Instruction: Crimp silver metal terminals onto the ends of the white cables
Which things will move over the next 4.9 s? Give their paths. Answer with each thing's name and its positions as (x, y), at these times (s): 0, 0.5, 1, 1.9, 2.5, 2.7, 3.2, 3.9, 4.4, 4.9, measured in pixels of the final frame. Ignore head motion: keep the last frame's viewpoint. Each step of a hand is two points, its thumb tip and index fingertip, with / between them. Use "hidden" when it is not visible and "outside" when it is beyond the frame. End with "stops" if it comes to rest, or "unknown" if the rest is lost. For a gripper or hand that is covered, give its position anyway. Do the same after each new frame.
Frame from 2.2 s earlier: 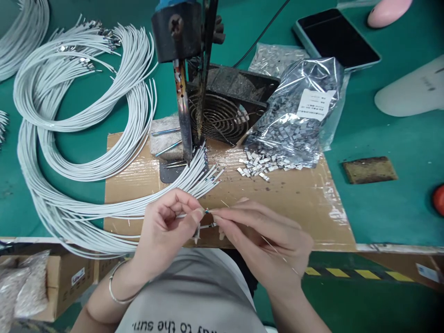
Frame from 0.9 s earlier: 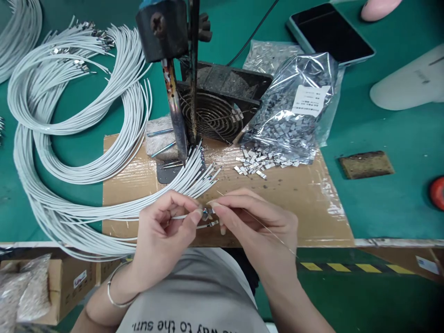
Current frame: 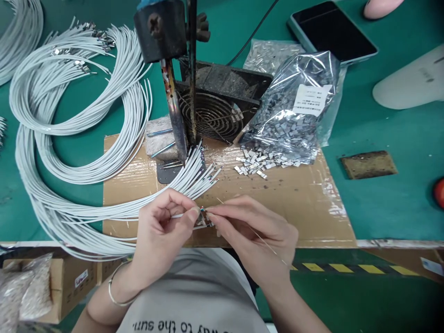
white cable: (178, 216) (178, 217) (179, 218) (181, 217) (177, 206) (173, 199) (166, 189) (165, 185) (164, 181) (163, 179)
small silver terminal: (205, 212) (205, 212) (210, 210) (207, 212) (206, 198) (200, 189) (190, 178) (190, 171) (189, 168) (189, 166)
thin solder wire: (262, 239) (258, 257) (270, 232) (268, 238) (261, 230) (255, 227) (240, 214) (238, 206) (236, 203) (237, 200)
left hand: (197, 206)/(194, 214) (197, 206)/(195, 214) (200, 210)/(198, 217) (201, 211)/(202, 215) (197, 200)/(194, 205) (193, 193)/(189, 195) (186, 182)/(181, 185) (183, 172)/(181, 179) (184, 171)/(181, 174) (182, 167)/(179, 171)
right hand: (211, 211)/(205, 213) (216, 214)/(205, 213) (216, 204)/(213, 209) (211, 206)/(207, 206) (242, 199)/(230, 192) (224, 201)/(231, 212) (206, 192)/(212, 199) (202, 184)/(210, 192) (203, 180)/(208, 189) (203, 179)/(208, 185)

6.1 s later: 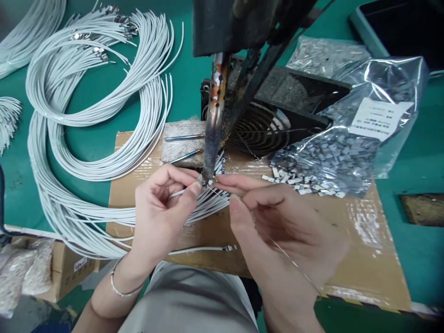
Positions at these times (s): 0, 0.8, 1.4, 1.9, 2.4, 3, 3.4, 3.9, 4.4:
right hand: (226, 200)/(238, 215) (224, 202)/(232, 213) (225, 201)/(231, 212) (220, 202)/(230, 209) (223, 201)/(232, 210) (224, 201)/(229, 209) stops

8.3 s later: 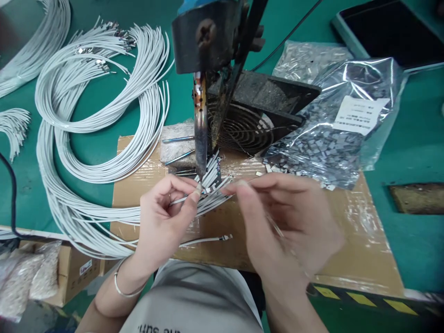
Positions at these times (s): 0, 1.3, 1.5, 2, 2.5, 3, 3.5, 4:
white cable: (179, 201) (208, 246) stops
white cable: hidden (196, 223) (195, 247) (190, 227) (188, 229) (189, 232) (189, 235) (189, 222)
small silver terminal: (209, 190) (230, 244) stops
small silver terminal: hidden (284, 193) (283, 199) (223, 215) (216, 223) (219, 230) (219, 228) (219, 221)
thin solder wire: (279, 233) (381, 262) (379, 264) (297, 255) (278, 256) (292, 259) (275, 257) (279, 274)
left hand: (199, 190)/(198, 198) (176, 231)/(180, 234) (215, 244)/(215, 248) (213, 216)/(209, 227) (216, 218)/(202, 228) (216, 227)/(206, 238) (211, 222)/(207, 237) (211, 214)/(210, 220)
right hand: (239, 185)/(244, 185) (286, 193)/(286, 194) (285, 201)/(288, 204) (229, 217)/(225, 220) (217, 222)/(211, 222) (218, 231)/(220, 239) (218, 226)/(217, 239) (224, 223)/(216, 222)

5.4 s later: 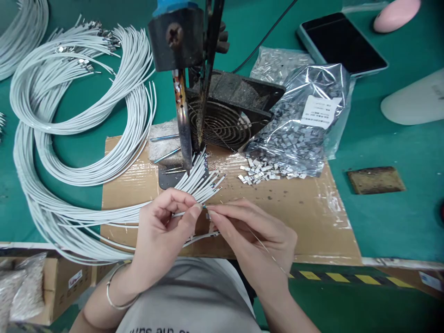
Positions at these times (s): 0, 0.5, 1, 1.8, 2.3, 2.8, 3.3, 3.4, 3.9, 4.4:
white cable: (178, 215) (177, 219) (179, 217) (179, 218) (178, 215) (171, 204) (168, 202) stops
small silver terminal: (207, 212) (203, 209) (211, 209) (209, 212) (206, 212) (199, 193) (198, 189) (198, 190) (197, 191) (198, 187)
thin solder wire: (262, 244) (248, 265) (272, 237) (271, 234) (267, 234) (253, 224) (244, 237) (244, 237) (245, 232) (245, 228)
left hand: (201, 206)/(197, 212) (197, 202)/(196, 212) (200, 206)/(198, 213) (199, 211)/(198, 217) (197, 209)/(197, 216) (190, 198)/(187, 201) (189, 193)/(184, 198) stops
right hand: (213, 211)/(206, 211) (212, 214)/(201, 210) (219, 206)/(217, 208) (211, 206)/(211, 207) (208, 205)/(206, 207) (237, 195)/(227, 193) (211, 210)/(218, 219) (213, 209)/(218, 219) (214, 206)/(221, 218) (214, 196)/(221, 210)

